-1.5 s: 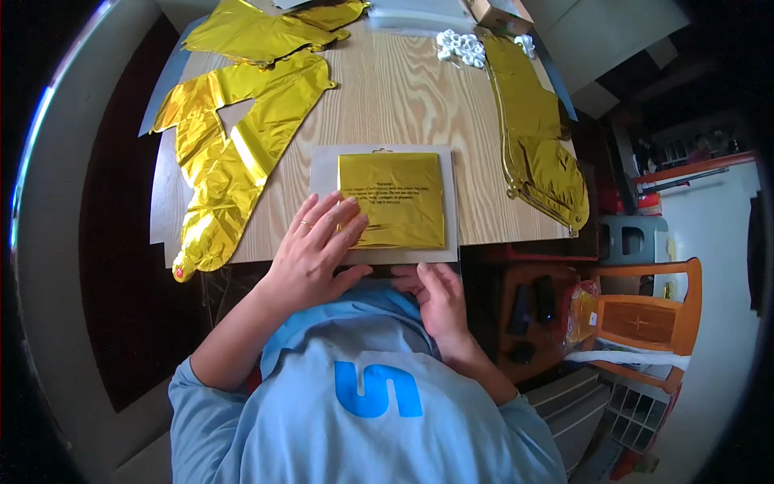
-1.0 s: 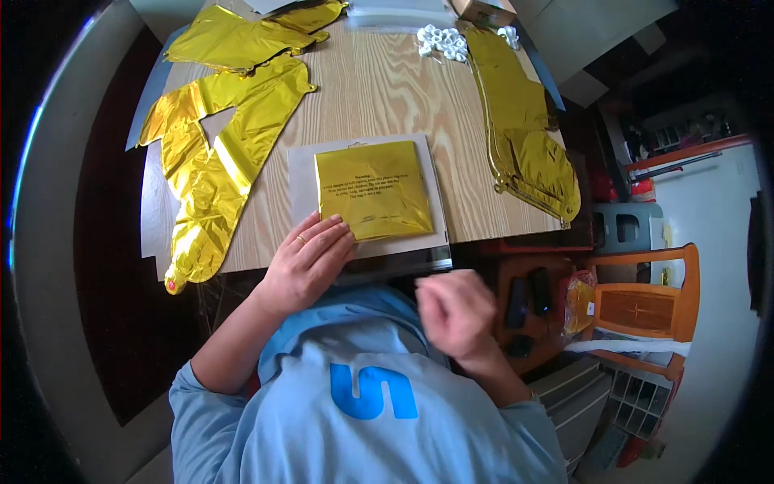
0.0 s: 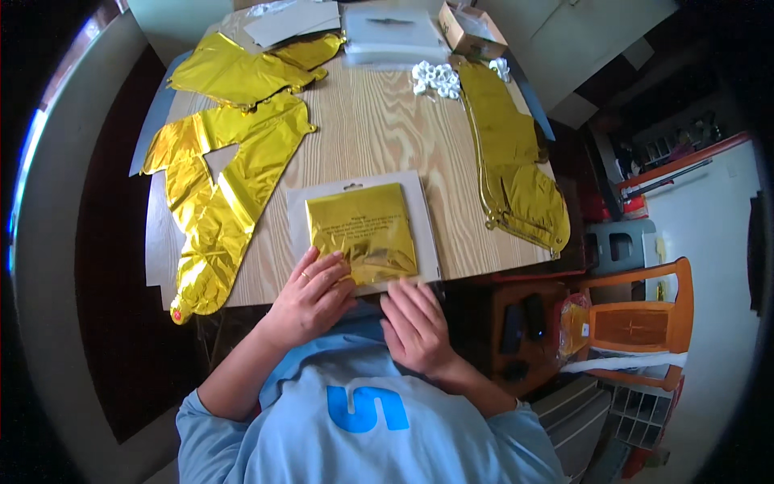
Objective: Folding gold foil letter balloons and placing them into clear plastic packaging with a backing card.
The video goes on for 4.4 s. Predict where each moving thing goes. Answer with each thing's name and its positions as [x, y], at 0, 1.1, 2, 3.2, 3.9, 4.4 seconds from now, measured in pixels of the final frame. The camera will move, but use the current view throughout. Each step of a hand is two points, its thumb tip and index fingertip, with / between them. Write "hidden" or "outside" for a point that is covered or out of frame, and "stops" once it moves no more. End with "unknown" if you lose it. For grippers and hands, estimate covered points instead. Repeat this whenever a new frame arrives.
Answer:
clear package with folded gold balloon and backing card: [360, 234] [350, 233] [352, 234] [354, 233] [352, 230] [345, 217]
small clear plastic straw: hidden hidden [418, 230] [410, 267] [408, 246] [408, 246]
left hand: [347, 300]/[352, 282] [345, 303]/[346, 286] [339, 291]/[340, 283] [336, 291]/[336, 285] [358, 298]/[368, 282] unknown
right hand: [382, 323]/[387, 298] [384, 78]/[385, 80] [450, 232]/[448, 219] [414, 282]/[420, 249] [425, 291]/[428, 271] [429, 280]/[426, 265]

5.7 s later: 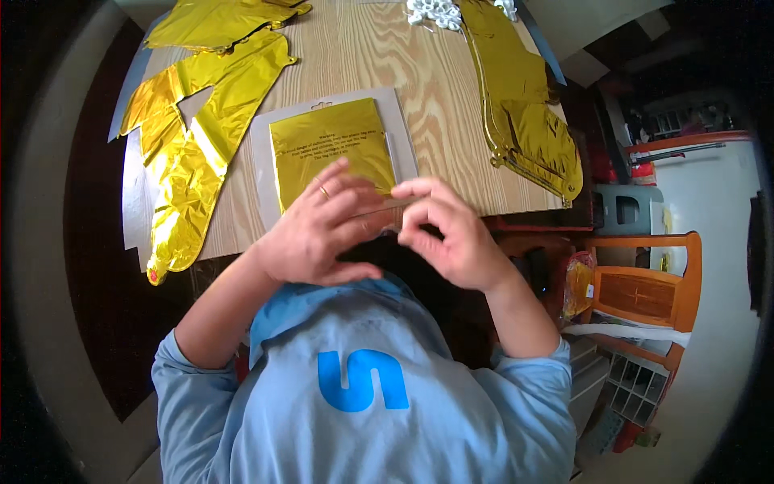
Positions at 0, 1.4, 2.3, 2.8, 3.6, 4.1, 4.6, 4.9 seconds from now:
clear package with folded gold balloon and backing card: [331, 156] [332, 158] [345, 178] [352, 167] [585, 244] hidden hidden hidden
left hand: [368, 246]/[383, 219] [236, 323]/[232, 324] [286, 249]/[279, 247] [327, 243]/[351, 200] [318, 302]/[332, 294] [256, 273]/[265, 258] [181, 265]/[181, 255] [180, 246]/[165, 244]
right hand: [400, 238]/[411, 229] [431, 222]/[433, 205] [406, 222]/[420, 216] [411, 214]/[429, 188] [610, 241]/[605, 239] [553, 192]/[553, 189] [594, 188]/[596, 178] [278, 209]/[258, 200]

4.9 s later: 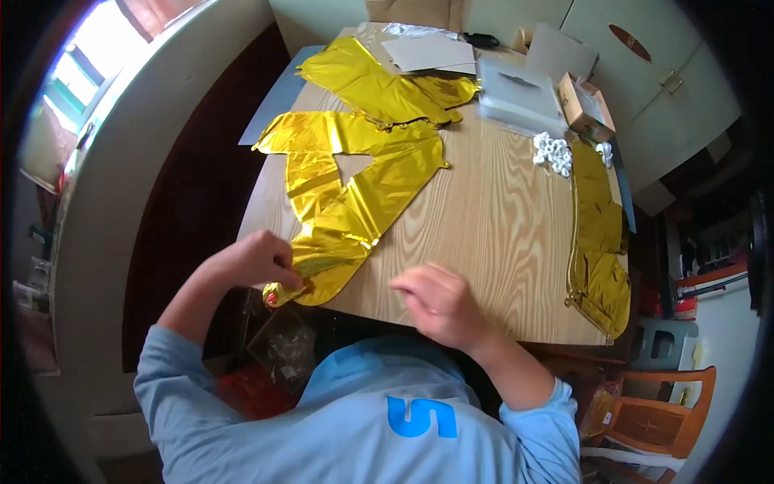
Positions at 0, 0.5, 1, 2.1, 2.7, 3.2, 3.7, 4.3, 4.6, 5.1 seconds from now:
gold foil letter A balloon: [360, 203] [353, 194] [363, 152] [282, 183] [430, 211] [430, 230] [450, 219] [424, 243] stops
left hand: [297, 283]/[280, 273] [281, 188]/[277, 197] [359, 211]/[365, 155] [357, 214]/[357, 191] [442, 315]/[459, 268] [423, 300]/[414, 252] [437, 254]/[444, 222] [303, 133]/[300, 119] [314, 140]/[298, 112] [313, 140]/[286, 111]
right hand: [411, 297]/[400, 285] [346, 291]/[337, 271] [384, 213]/[392, 191] [422, 189]/[411, 206] [511, 220]/[507, 194] [508, 264]/[513, 226] [516, 272]/[517, 232] [509, 256]/[508, 232] [486, 244]/[483, 219] [487, 255]/[484, 231]

